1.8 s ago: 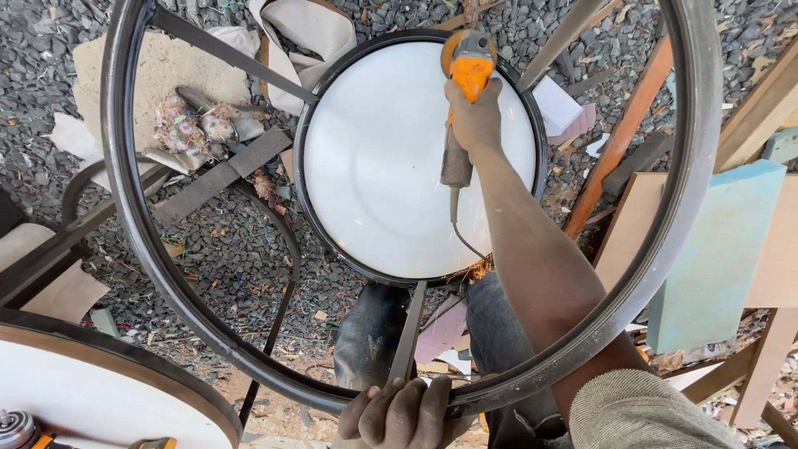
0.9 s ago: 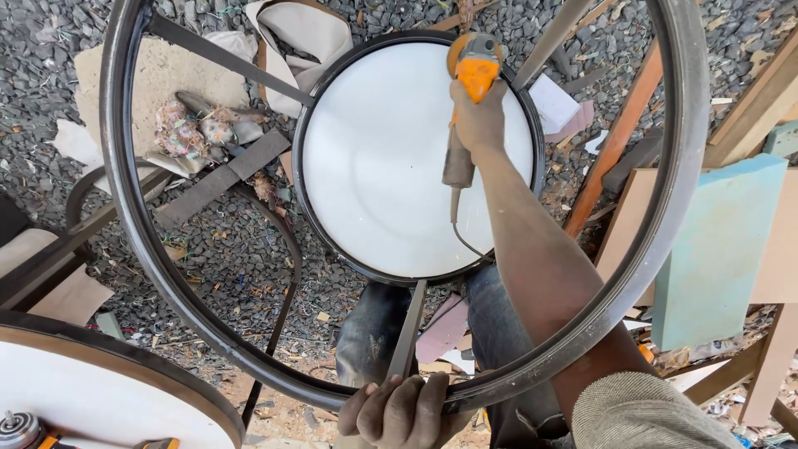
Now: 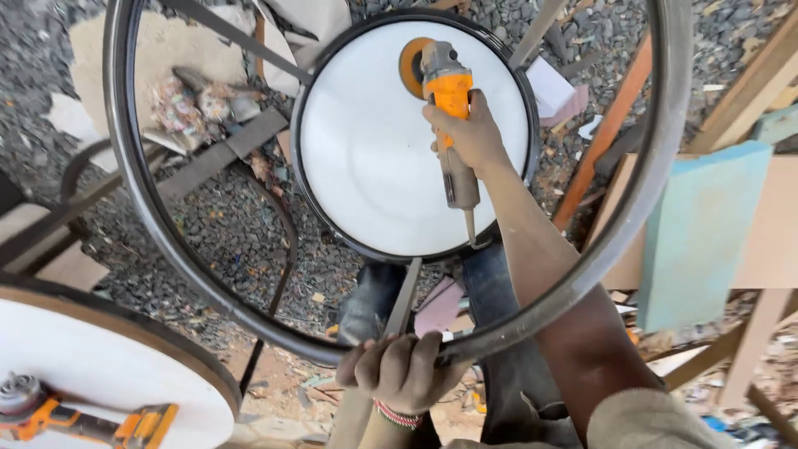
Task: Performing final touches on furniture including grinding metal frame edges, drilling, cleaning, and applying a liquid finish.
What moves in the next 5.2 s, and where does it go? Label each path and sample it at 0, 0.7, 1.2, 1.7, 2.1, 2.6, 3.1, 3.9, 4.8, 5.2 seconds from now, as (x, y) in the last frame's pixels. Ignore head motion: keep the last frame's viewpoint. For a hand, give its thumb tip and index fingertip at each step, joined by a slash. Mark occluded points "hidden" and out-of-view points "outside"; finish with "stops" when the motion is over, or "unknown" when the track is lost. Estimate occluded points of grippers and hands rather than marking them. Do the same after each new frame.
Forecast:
orange angle grinder: (450, 115) (591, 286) (609, 333) (665, 397) (699, 411) (657, 418) (665, 427) outside outside outside
round white-topped side table with metal frame: (413, 140) (397, 154) (399, 156) (485, 214) (610, 234) (468, 90) (685, 185) (400, 104) (406, 145) (406, 145)
left hand: (477, 355)/(433, 339) (475, 352)/(458, 340) (474, 348)/(455, 330) (578, 320)/(503, 307) (350, 273)/(335, 290) (494, 131)/(427, 84) (706, 234)/(597, 204) (233, 197)/(216, 167) outside outside
right hand: (431, 111)/(449, 107) (584, 284)/(584, 268) (576, 317)/(608, 299) (648, 379)/(669, 364) (692, 392)/(704, 384) (648, 397)/(647, 386) (666, 403)/(654, 401) outside outside outside

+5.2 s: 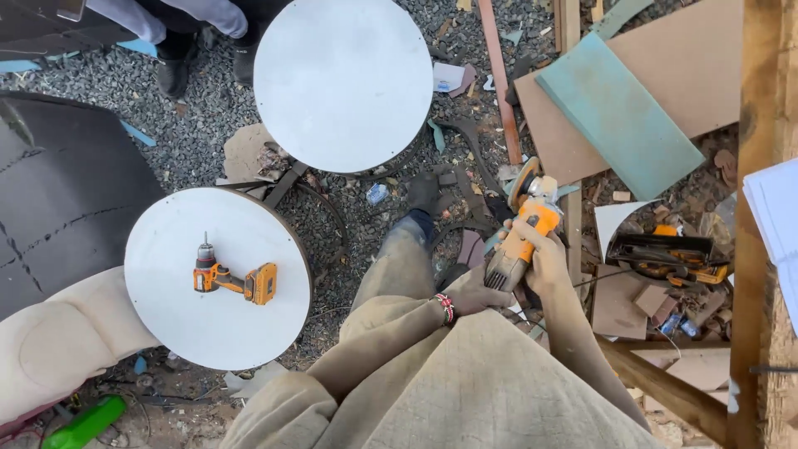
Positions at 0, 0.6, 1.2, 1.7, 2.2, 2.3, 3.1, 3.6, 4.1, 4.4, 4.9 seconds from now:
orange angle grinder: (524, 232) (478, 126) (474, 40) (452, 7) (460, 24) (461, 23) (466, 31) (453, 11) (458, 17) (459, 15) (456, 21)
left hand: (514, 297)/(507, 288) (487, 171)/(466, 175) (397, 92)/(356, 95) (398, 90)/(356, 94) (399, 87)/(357, 90) (398, 87)/(357, 90) (399, 87)/(357, 92) (399, 85)/(358, 90) (399, 91)/(359, 94) stops
right hand: (513, 221)/(517, 214) (483, 80)/(476, 114) (452, 4)/(471, 39) outside/(450, 11) (431, 1)/(454, 30) outside/(453, 31) (435, 10)/(457, 40) outside/(446, 20) outside/(449, 27) outside/(449, 27) (424, 2)/(448, 30)

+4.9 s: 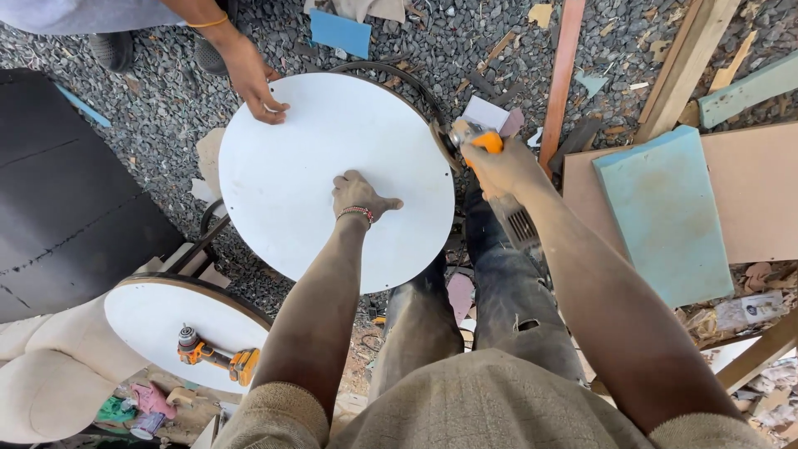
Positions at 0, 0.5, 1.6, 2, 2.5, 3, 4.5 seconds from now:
orange angle grinder: (494, 177) (503, 209) (485, 160) (503, 201) (496, 165) (507, 203) (532, 247)
left hand: (406, 204)/(355, 186) (408, 203)/(358, 185) (408, 203)/(359, 185) (407, 204)/(359, 185) (405, 202)/(355, 182) (408, 201)/(359, 182) (386, 177)/(349, 166)
right hand: (455, 153)/(483, 161) (466, 179)/(491, 187) (433, 131)/(472, 142) (459, 171)/(494, 179) (457, 137)/(489, 148) (466, 172)/(494, 179) (531, 214)/(541, 230)

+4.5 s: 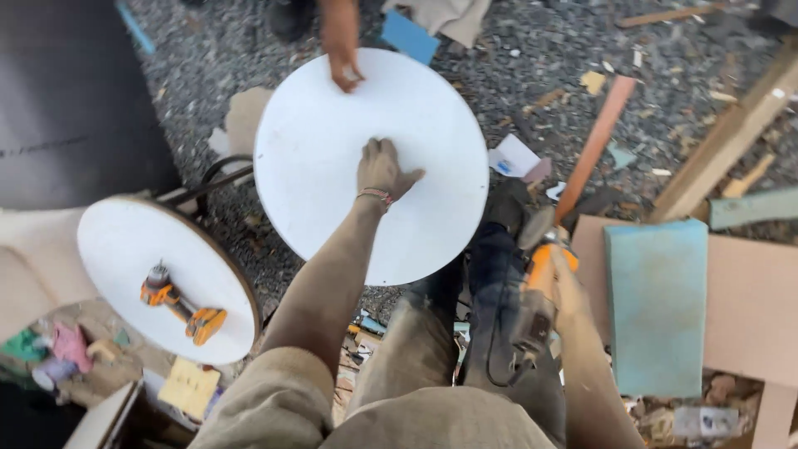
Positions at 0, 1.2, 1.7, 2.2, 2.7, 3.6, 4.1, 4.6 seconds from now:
orange angle grinder: (542, 284) (533, 183) (560, 241) (526, 260) (545, 248) (471, 181) (464, 243) (466, 197)
round white-topped side table with metal frame: (370, 167) (372, 167) (339, 158) (329, 163) stops
left hand: (421, 177)/(389, 156) (303, 240)/(324, 258) (250, 181)/(255, 205) (380, 167)/(401, 137) (411, 167)/(420, 144) (379, 197)/(317, 123) stops
right hand: (553, 250)/(553, 272) (535, 167)/(529, 169) (564, 230)/(552, 223) (500, 238)/(521, 234) (523, 240)/(529, 237) (438, 169)/(477, 160) (444, 215)/(470, 218) (435, 179)/(473, 173)

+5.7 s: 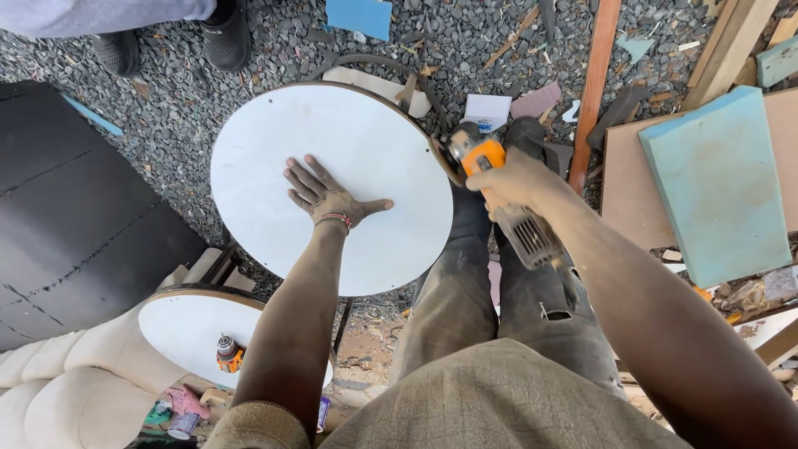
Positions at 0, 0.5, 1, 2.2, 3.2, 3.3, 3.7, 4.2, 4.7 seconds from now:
orange angle grinder: (499, 190) (493, 173) (472, 156) (448, 110) (514, 218) (504, 177) (457, 119) (492, 199) (524, 241)
left hand: (395, 204)/(303, 158) (394, 206)/(302, 159) (395, 203)/(303, 158) (395, 202)/(305, 157) (394, 203)/(303, 158) (394, 202)/(303, 156) (394, 202)/(303, 157) (393, 203)/(300, 157) (388, 181)/(358, 109)
right hand: (463, 188)/(495, 163) (450, 166)/(484, 147) (429, 160)/(466, 131) (415, 118)/(450, 107) (479, 201)/(504, 190) (465, 167)/(495, 155) (427, 127)/(454, 107) (446, 199)/(485, 184) (509, 205)/(521, 213)

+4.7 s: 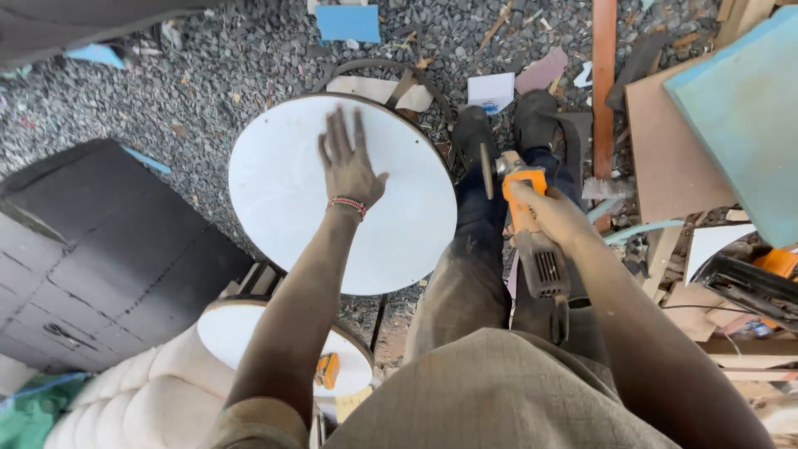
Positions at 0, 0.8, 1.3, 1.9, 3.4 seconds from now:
orange angle grinder: (531, 220) (603, 254) (651, 319) (663, 384) outside
left hand: (395, 179)/(354, 115) (449, 228)/(458, 206) (471, 287)/(460, 276) outside outside
right hand: (505, 184)/(528, 192) (616, 230)/(592, 242) (662, 296)/(624, 292) (623, 407)/(652, 364) outside

